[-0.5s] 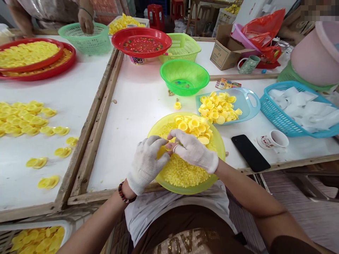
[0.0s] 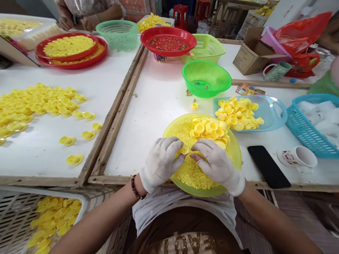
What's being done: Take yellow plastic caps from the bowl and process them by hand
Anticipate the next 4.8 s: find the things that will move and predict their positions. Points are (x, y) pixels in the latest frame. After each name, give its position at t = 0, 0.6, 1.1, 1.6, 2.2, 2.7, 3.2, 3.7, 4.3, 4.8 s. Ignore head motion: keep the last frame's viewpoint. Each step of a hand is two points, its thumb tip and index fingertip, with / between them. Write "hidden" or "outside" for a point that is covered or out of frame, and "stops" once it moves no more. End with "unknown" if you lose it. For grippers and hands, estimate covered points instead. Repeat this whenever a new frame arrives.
yellow plastic cap: (185, 149) (189, 152) (133, 136) (77, 148) stops
yellow plastic cap: hidden hidden hidden hidden hidden (197, 152) (191, 152) (190, 151) (184, 154) (127, 138)
left hand: (183, 152)/(183, 148) (186, 156)/(186, 151) (134, 140)/(132, 133) (85, 149)/(81, 150) (199, 130)/(198, 126) (197, 157)/(197, 153) (193, 156)/(192, 148) (191, 156)/(190, 148) (185, 160)/(184, 152) (133, 140)/(126, 134)
right hand: (192, 155)/(191, 152) (188, 156)/(190, 150) (197, 159)/(194, 153) (190, 170)/(192, 171) (216, 129)/(213, 140) (215, 121)/(209, 133) (213, 132)/(211, 142) (204, 142)/(200, 149) (199, 151)/(193, 154) (186, 169)/(188, 157)

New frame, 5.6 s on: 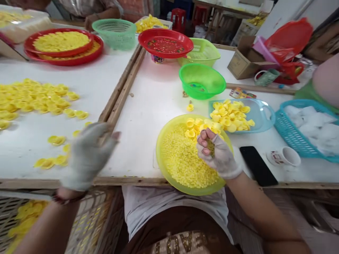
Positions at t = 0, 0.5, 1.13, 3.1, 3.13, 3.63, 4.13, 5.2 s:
yellow plastic cap: hidden (188, 135) (186, 149) (73, 127) stops
yellow plastic cap: hidden hidden hidden hidden hidden (181, 141) (193, 145) (133, 131)
left hand: (117, 134)/(114, 128) (192, 139)/(191, 134) (192, 155)/(190, 146) (180, 126)/(178, 119) (181, 128)/(180, 123) (178, 149)/(176, 140) (188, 153)/(188, 143) (147, 133)/(146, 125)
right hand: (208, 129)/(206, 138) (221, 118)/(214, 132) (215, 124)/(211, 135) (218, 129)/(216, 136) (217, 128)/(216, 136) (206, 116)/(201, 127) (204, 113)/(200, 125) (189, 155)/(187, 155)

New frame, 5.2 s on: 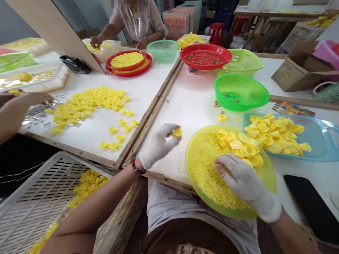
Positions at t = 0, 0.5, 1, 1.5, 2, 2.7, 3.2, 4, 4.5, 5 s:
yellow plastic cap: (177, 132) (145, 127) (119, 122) stops
yellow plastic cap: hidden hidden hidden (225, 151) (220, 158) (140, 110) (131, 112) (120, 115) stops
right hand: (219, 166)/(216, 165) (205, 179)/(209, 172) (235, 150)/(231, 157) (261, 133)/(252, 146) (254, 134)/(245, 145) (214, 173)/(212, 169) (206, 182)/(209, 180) (254, 142)/(248, 152) (248, 128)/(239, 139) (254, 132)/(243, 143)

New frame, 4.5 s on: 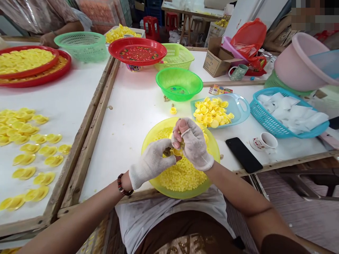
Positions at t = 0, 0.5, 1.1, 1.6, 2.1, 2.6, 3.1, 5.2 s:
yellow plastic cap: (176, 152) (176, 154) (118, 135) (68, 154) outside stops
yellow plastic cap: hidden hidden hidden hidden hidden (177, 146) (177, 151) (1, 171)
left hand: (179, 157)/(177, 153) (177, 160)/(178, 153) (120, 137)/(118, 130) unknown
right hand: (180, 120)/(179, 131) (185, 122)/(183, 134) (177, 156)/(178, 160) (169, 178)/(174, 178) (188, 129)/(188, 138) (187, 113)/(185, 128) (183, 118)/(179, 132) (198, 121)/(194, 134)

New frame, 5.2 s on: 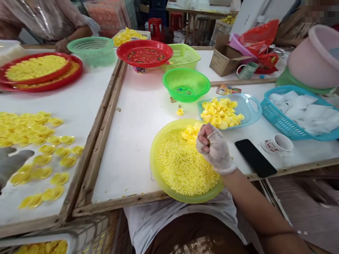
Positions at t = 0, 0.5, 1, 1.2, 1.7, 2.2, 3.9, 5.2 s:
right hand: (209, 124)/(205, 137) (213, 127)/(211, 138) (205, 131)/(204, 140) (206, 130)/(204, 140) (202, 126)/(199, 138) (204, 123)/(199, 136) (182, 169)/(188, 173) (203, 113)/(196, 124)

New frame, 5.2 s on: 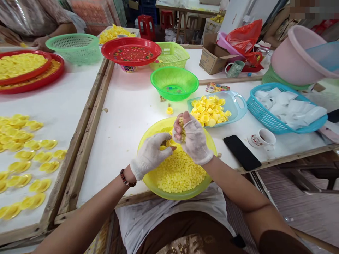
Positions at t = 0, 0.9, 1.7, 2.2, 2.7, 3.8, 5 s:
yellow plastic cap: (173, 143) (166, 152) hidden hidden hidden outside outside
yellow plastic cap: hidden hidden hidden hidden (178, 132) (166, 153) (161, 158)
left hand: (173, 147)/(173, 142) (168, 154)/(166, 148) unknown
right hand: (185, 111)/(181, 123) (168, 147)/(168, 151) (173, 146)/(173, 149) (191, 123)/(189, 132) (197, 119)/(193, 128) (172, 146)/(170, 149) (178, 164)/(165, 158)

